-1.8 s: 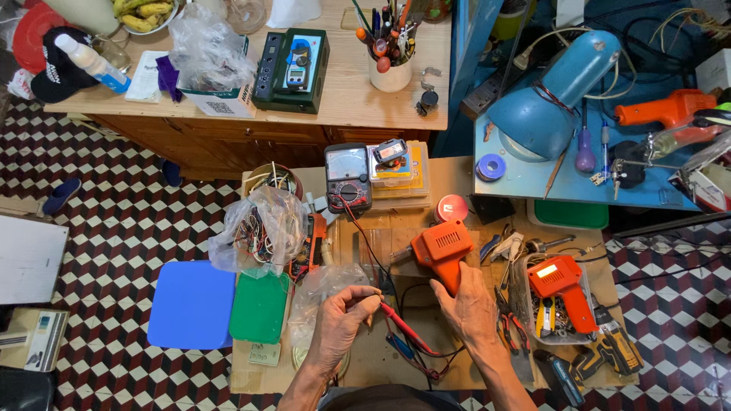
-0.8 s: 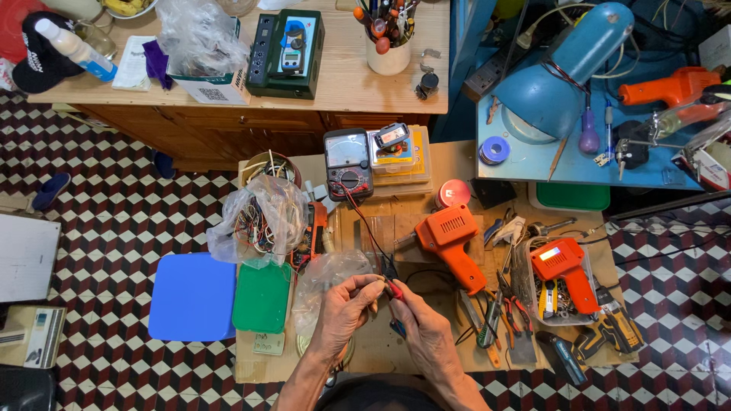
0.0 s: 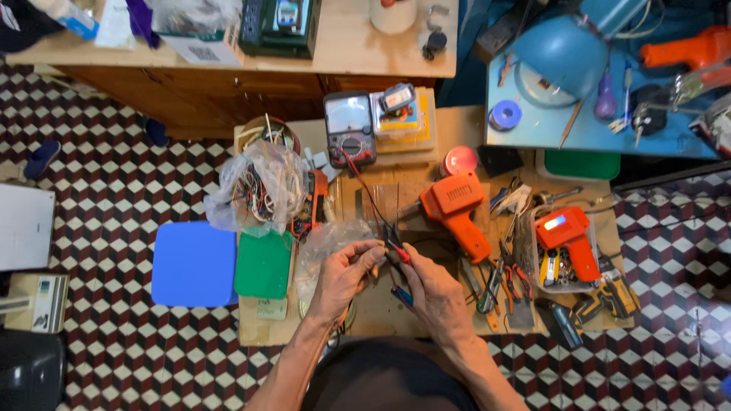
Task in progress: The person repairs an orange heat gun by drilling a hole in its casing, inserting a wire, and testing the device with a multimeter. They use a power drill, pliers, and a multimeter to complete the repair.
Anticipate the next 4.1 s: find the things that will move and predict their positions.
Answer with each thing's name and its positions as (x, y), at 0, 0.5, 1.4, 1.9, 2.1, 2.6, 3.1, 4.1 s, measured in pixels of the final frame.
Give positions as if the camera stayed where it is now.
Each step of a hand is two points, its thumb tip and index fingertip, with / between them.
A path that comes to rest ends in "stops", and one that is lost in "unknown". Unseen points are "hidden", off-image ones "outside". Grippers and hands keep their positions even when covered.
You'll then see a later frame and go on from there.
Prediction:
red multimeter probe: (401, 253) (393, 259) (390, 256) (400, 260) (398, 263) (390, 263) (395, 260) (356, 301)
black power plug with cord: (375, 253) (371, 252) (368, 249) (375, 252) (377, 253) (371, 255) (376, 250) (318, 291)
left hand: (377, 252)/(382, 248) (380, 254)/(382, 245) (375, 251)/(377, 245) (382, 257)/(382, 244) (383, 259)/(384, 247) (373, 252)/(379, 246) (377, 248)/(382, 243) (320, 292)/(323, 285)
right hand: (407, 271)/(407, 246) (397, 272)/(398, 249) (395, 272)/(401, 248) (411, 272)/(407, 251) (404, 274)/(401, 254) (390, 272)/(395, 245) (405, 271)/(414, 246) (373, 144)/(375, 141)

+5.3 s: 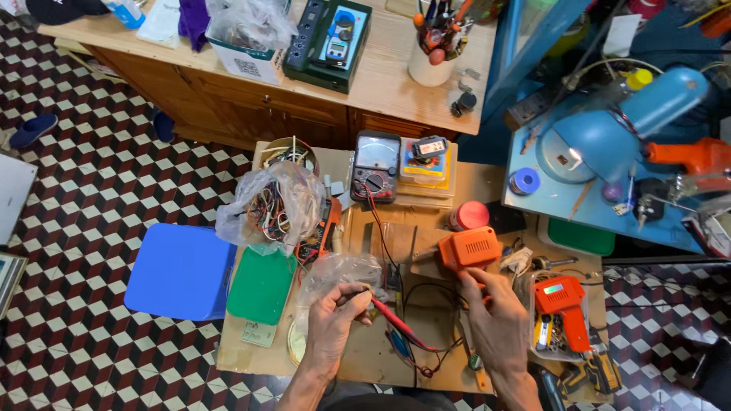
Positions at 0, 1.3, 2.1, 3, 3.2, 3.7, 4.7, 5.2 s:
red multimeter probe: (393, 320) (437, 347) (438, 345) (438, 343) (426, 331) (427, 315) stops
black power plug with cord: (359, 295) (417, 336) (419, 330) (419, 323) (407, 311) (378, 298) (426, 305) (388, 298)
left hand: (365, 297)/(368, 291) (425, 338)/(424, 328) (428, 332)/(427, 324) (425, 324)/(424, 315) (413, 314)/(415, 306) (378, 286)/(378, 282) (443, 318)/(422, 282) (401, 304)/(380, 285)
right hand: (464, 281)/(470, 271) (456, 280)/(477, 271) (453, 283)/(479, 272) (457, 284)/(484, 272) (459, 316)/(474, 294) (435, 349)/(448, 315) (422, 336)/(414, 340) (414, 358)/(421, 332)

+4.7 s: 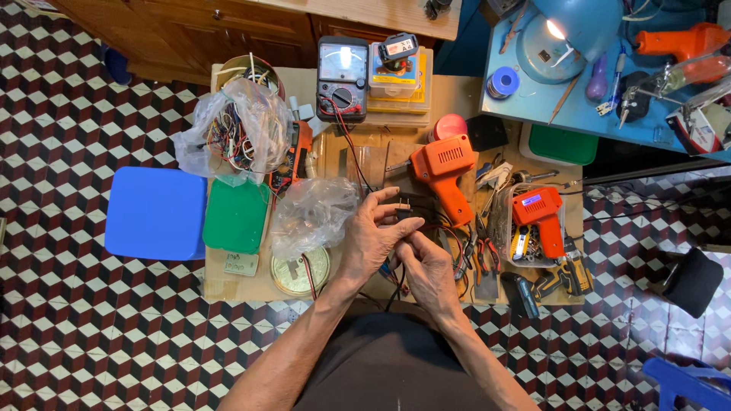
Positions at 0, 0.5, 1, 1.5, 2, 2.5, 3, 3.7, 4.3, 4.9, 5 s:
orange heat gun: (443, 163) (443, 163) (444, 167) (448, 162) (433, 204) (410, 227) (392, 249) (387, 265) stops
black power plug with cord: (402, 212) (367, 213) hidden hidden hidden hidden hidden hidden hidden hidden hidden
left hand: (419, 223)/(398, 190) (380, 217)/(359, 202) (394, 176)/(391, 164) (408, 165)/(398, 159) (438, 235)/(424, 170) (420, 254)/(402, 199) (402, 268)/(383, 230) (392, 288)/(375, 254) (397, 289)/(380, 252) stops
right hand: (399, 243)/(391, 248) (393, 265)/(400, 242) (444, 208)/(463, 191) (444, 205)/(457, 188) (439, 247)/(436, 234) (431, 257)/(415, 255) (414, 275)/(405, 284) (403, 291)/(395, 294) (406, 295)/(397, 296) (412, 295)/(403, 306) (413, 296)/(404, 307)

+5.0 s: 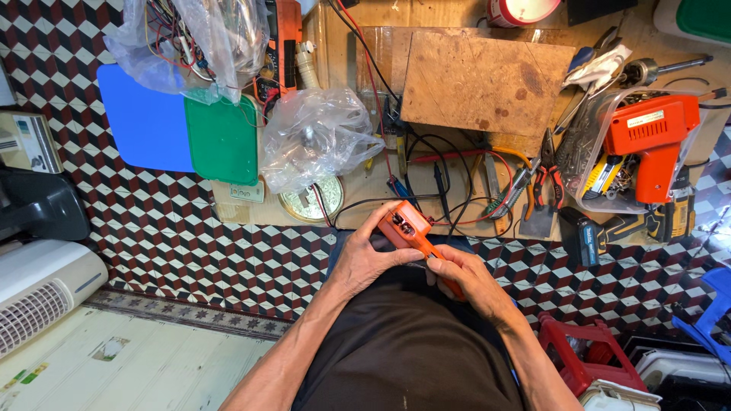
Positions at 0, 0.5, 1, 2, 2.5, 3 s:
orange heat gun: (407, 226) (409, 228) (409, 228) (426, 236) (442, 240) (477, 130)
left hand: (417, 257)/(401, 203) (421, 260)/(405, 204) (420, 259)/(404, 205) (426, 279)/(413, 201) (451, 302)/(436, 216) (494, 152)/(474, 85)
right hand: (434, 260)/(423, 264) (436, 261)/(424, 259) (437, 262)/(426, 265) (441, 298)/(433, 269) (449, 274)/(452, 248) (460, 194)/(488, 175)

